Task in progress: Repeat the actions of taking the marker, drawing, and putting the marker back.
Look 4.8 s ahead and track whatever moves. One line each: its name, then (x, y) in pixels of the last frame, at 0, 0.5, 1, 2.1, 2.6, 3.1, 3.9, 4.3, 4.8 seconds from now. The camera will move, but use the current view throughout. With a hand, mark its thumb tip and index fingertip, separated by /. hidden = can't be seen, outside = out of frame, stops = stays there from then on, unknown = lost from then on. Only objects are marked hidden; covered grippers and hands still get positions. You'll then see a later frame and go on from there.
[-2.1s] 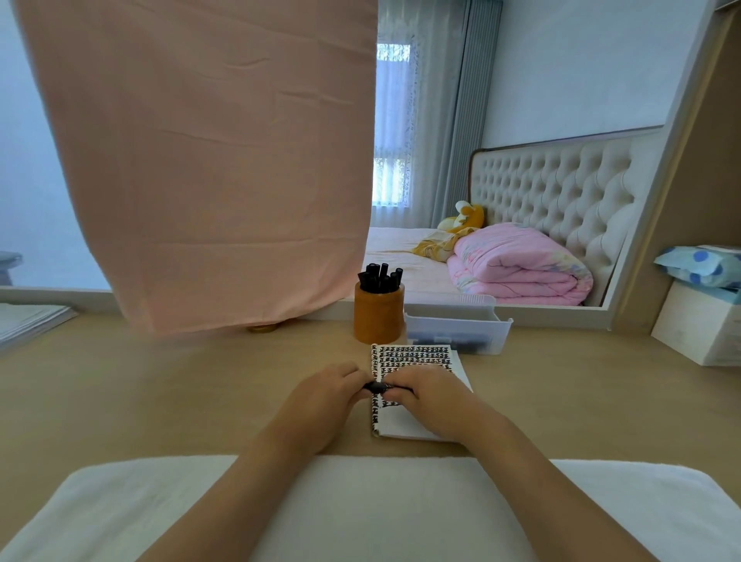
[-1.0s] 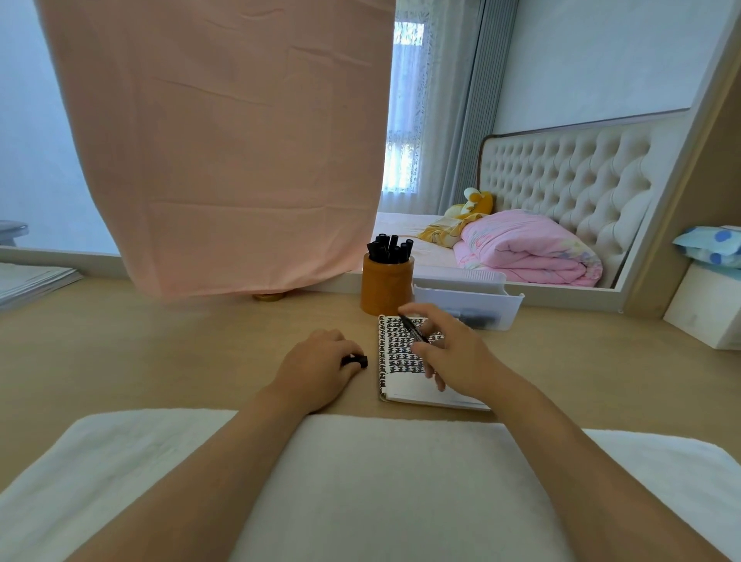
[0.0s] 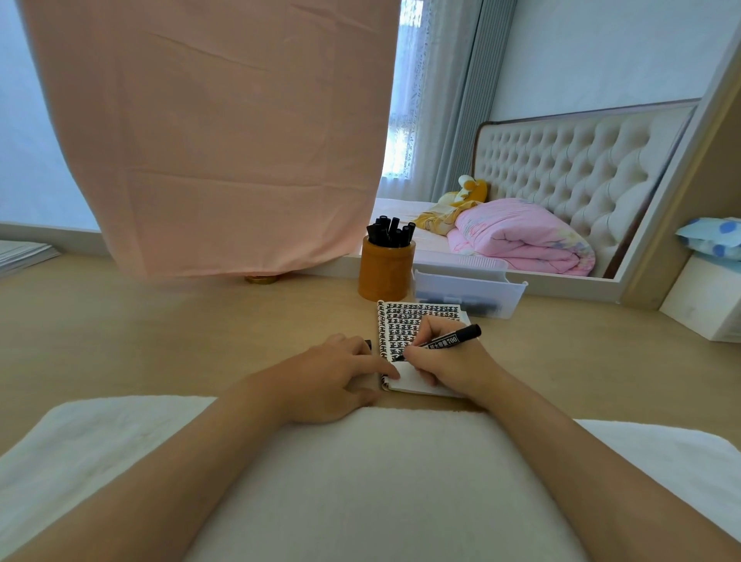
black marker: (441, 342) (439, 346) (441, 347) (462, 310) (455, 327) (424, 319) (413, 323) (399, 314) (428, 277)
black marker cap: (368, 344) (368, 344) (368, 344) hidden (368, 337) (380, 320) (389, 324) (385, 311) (418, 261)
left hand: (383, 392)/(405, 369) (383, 388)/(405, 370) (379, 390)/(405, 369) (361, 365)/(398, 355) (366, 334)/(363, 330) (381, 324)/(385, 316) (385, 319)/(393, 329) (382, 307)/(386, 322) (391, 258)/(392, 240)
right hand: (405, 353)/(414, 353) (401, 356)/(414, 356) (403, 357)/(415, 358) (424, 313)/(422, 306) (449, 304)/(427, 297) (428, 319)/(418, 308) (417, 327)/(409, 305) (406, 310)/(394, 313) (426, 280)/(421, 279)

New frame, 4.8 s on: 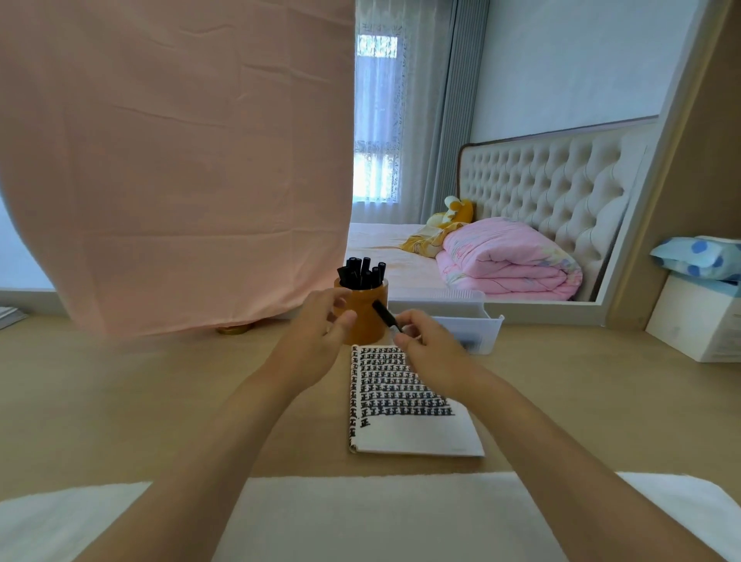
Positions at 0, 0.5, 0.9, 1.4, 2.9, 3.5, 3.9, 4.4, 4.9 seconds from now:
black marker: (394, 326) (402, 249) (384, 265) (375, 270) hidden hidden hidden hidden hidden
black marker: hidden hidden hidden hidden (415, 276) (387, 347) (380, 386) (375, 387) (371, 389)
black marker cap: (382, 311) (414, 232) (387, 255) hidden hidden hidden hidden hidden hidden
black marker cap: hidden hidden hidden hidden (392, 286) (370, 346) (363, 387) (363, 387) (354, 389)
left hand: (353, 310)/(355, 290) (362, 274)/(330, 252) (364, 280)/(355, 259) (380, 288)/(356, 244) (408, 284)/(405, 257) (383, 351)/(390, 339) (368, 392)/(370, 384) (368, 384)/(373, 378) (353, 386)/(361, 389)
right hand: (393, 329)/(387, 328) (400, 250)/(398, 242) (381, 265)/(374, 245) (379, 271)/(371, 259) (447, 259)/(437, 251) (392, 349)/(378, 343) (380, 384)/(371, 378) (377, 386)/(381, 396) (374, 387)/(374, 391)

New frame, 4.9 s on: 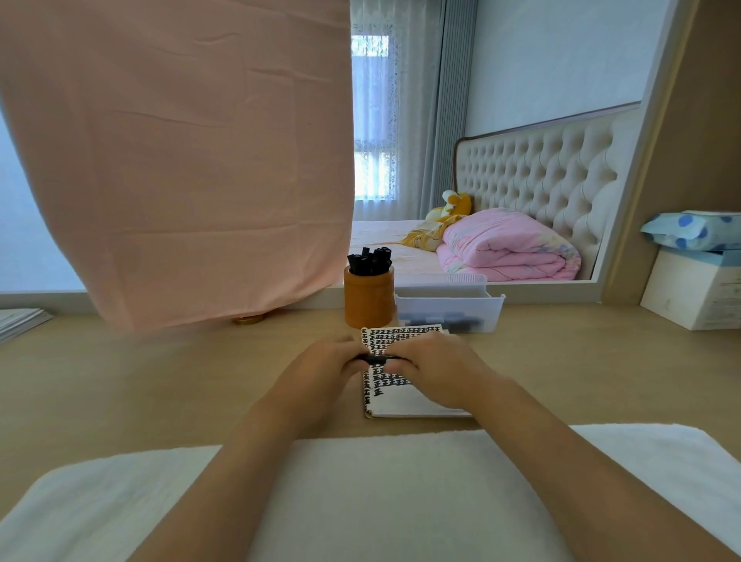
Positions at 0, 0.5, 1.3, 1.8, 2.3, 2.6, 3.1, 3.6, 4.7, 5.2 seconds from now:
black marker: (382, 359) (411, 339) (426, 355) (425, 368) (425, 371) (427, 369) (425, 373) (431, 353) (406, 341) (395, 351)
black marker cap: (367, 359) (344, 370) (354, 377) (354, 377) (354, 377) (354, 377) (354, 377) (354, 377) (357, 347) (370, 352)
left hand: (365, 357)/(373, 360) (351, 371)/(352, 367) (372, 418)/(387, 395) (370, 422)/(389, 397) (372, 421)/(389, 397) (371, 420)/(388, 396) (373, 420)/(390, 396) (357, 392)/(376, 376) (365, 351)/(372, 340) (373, 353)/(380, 350)
right hand: (385, 356)/(385, 362) (417, 342)/(394, 321) (395, 368)/(395, 367) (389, 382)/(397, 380) (389, 384)/(400, 383) (390, 383)/(400, 382) (389, 387)/(400, 385) (396, 358)/(397, 352) (409, 337)/(397, 326) (396, 350)/(386, 338)

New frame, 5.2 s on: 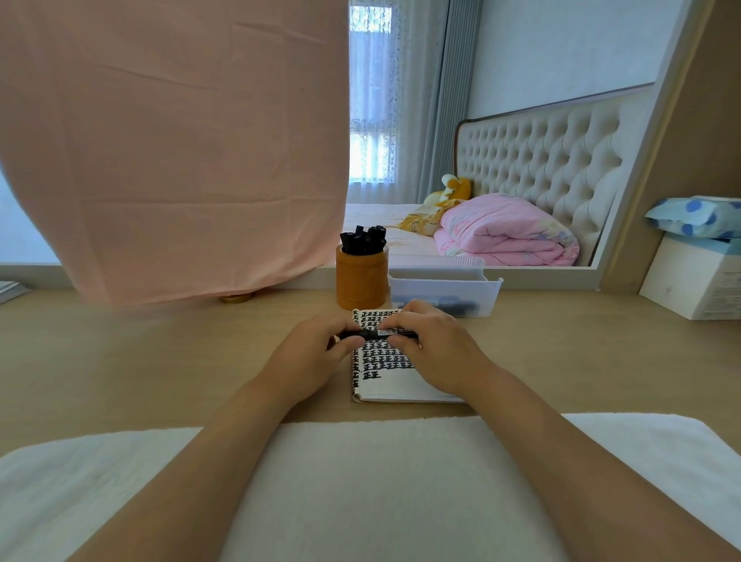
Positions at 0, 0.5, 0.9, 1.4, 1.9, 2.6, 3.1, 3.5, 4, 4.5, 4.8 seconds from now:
black marker: (386, 334) (373, 333) (371, 332) (405, 248) (406, 212) (374, 232) hidden hidden hidden hidden hidden
black marker: hidden hidden hidden hidden hidden hidden hidden hidden (407, 265) (404, 261) (395, 275)
black marker cap: (359, 334) (357, 332) (356, 329) (396, 236) (421, 193) (374, 226) hidden hidden hidden hidden hidden
left hand: (362, 335)/(370, 332) (362, 333)/(367, 348) (364, 332)/(372, 325) (359, 260)/(360, 242) (371, 243)/(348, 223) (368, 242)/(354, 214) (381, 258)/(355, 214) (386, 259)/(355, 213) (384, 248)/(359, 206) (386, 262)/(393, 251) (371, 284)/(378, 277)
right hand: (387, 332)/(377, 319) (379, 328)/(367, 321) (376, 333)/(366, 338) (413, 251)/(397, 250) (408, 207)/(406, 204) (380, 230)/(371, 217) (409, 266)/(402, 273) (422, 283)/(421, 299) (418, 263)/(405, 267) (421, 271)/(408, 254) (405, 284)/(403, 271)

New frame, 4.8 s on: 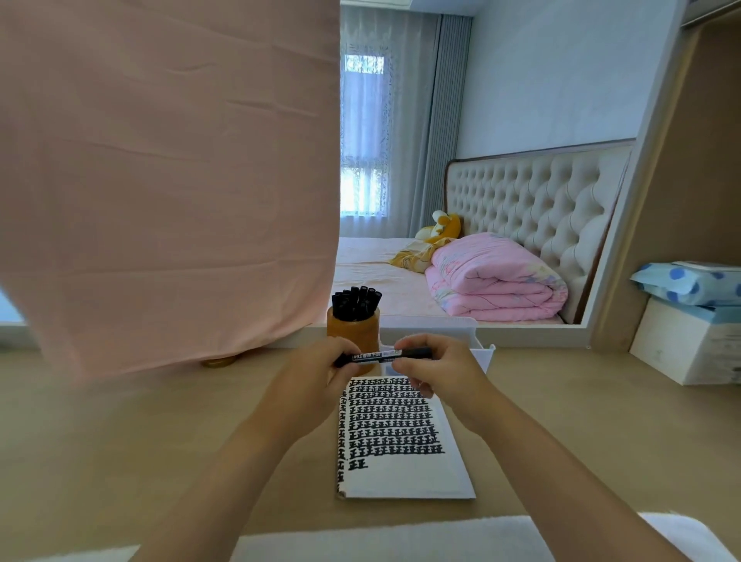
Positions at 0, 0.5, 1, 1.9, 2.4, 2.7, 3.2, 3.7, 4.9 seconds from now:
black marker: (383, 356) (378, 394) (364, 428) (386, 416) (387, 410) (400, 427) (406, 427) (416, 438) (416, 443)
black marker cap: (418, 352) (362, 381) (351, 422) (314, 415) (327, 421) stops
left hand: (359, 365)/(366, 357) (338, 388)/(343, 379) (352, 430)/(357, 420) (310, 414)/(313, 433) (332, 419)/(330, 415) (331, 413)/(332, 401) (355, 510)/(370, 477) stops
right hand: (394, 365)/(392, 352) (372, 393)/(353, 382) (363, 428)/(361, 440) (383, 416)/(371, 398) (394, 415)/(372, 384) (401, 406)/(372, 393) (382, 430)/(373, 421) (379, 450)/(390, 454) (376, 456)/(387, 459)

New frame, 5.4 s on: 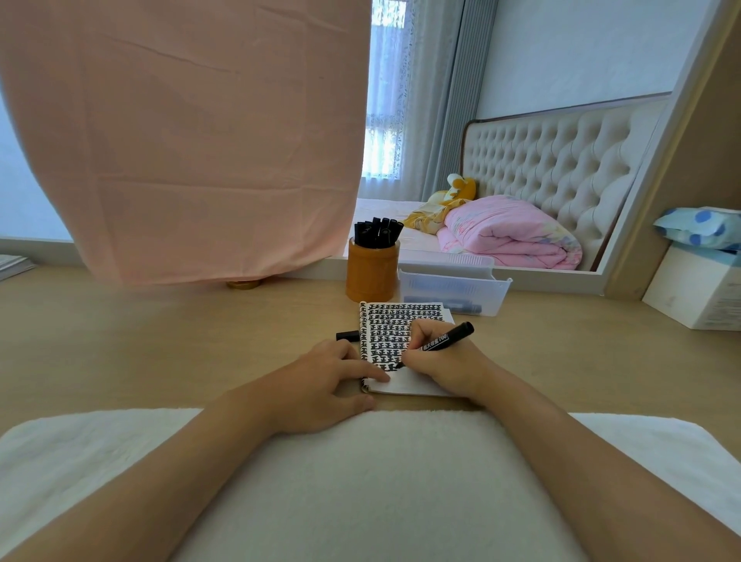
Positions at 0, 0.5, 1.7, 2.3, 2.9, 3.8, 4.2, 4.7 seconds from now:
black marker: (439, 343) (438, 317) (406, 321) (394, 327) (391, 310) (401, 217) (390, 229) (391, 230)
black marker cap: (347, 336) (347, 336) (362, 319) (372, 327) (372, 302) (411, 203) (389, 222) (393, 224)
left hand: (379, 395)/(395, 370) (354, 328)/(362, 312) (373, 326)/(379, 312) (378, 324)/(385, 335) (385, 309)/(389, 299) (382, 245)/(369, 214) (379, 239)/(364, 211) (384, 232)/(382, 211)
right hand: (403, 357)/(413, 356) (422, 317)/(402, 302) (411, 322)/(400, 307) (399, 329)/(389, 316) (397, 316)/(384, 303) (395, 221)/(398, 211) (393, 237)/(388, 208) (398, 229)/(391, 220)

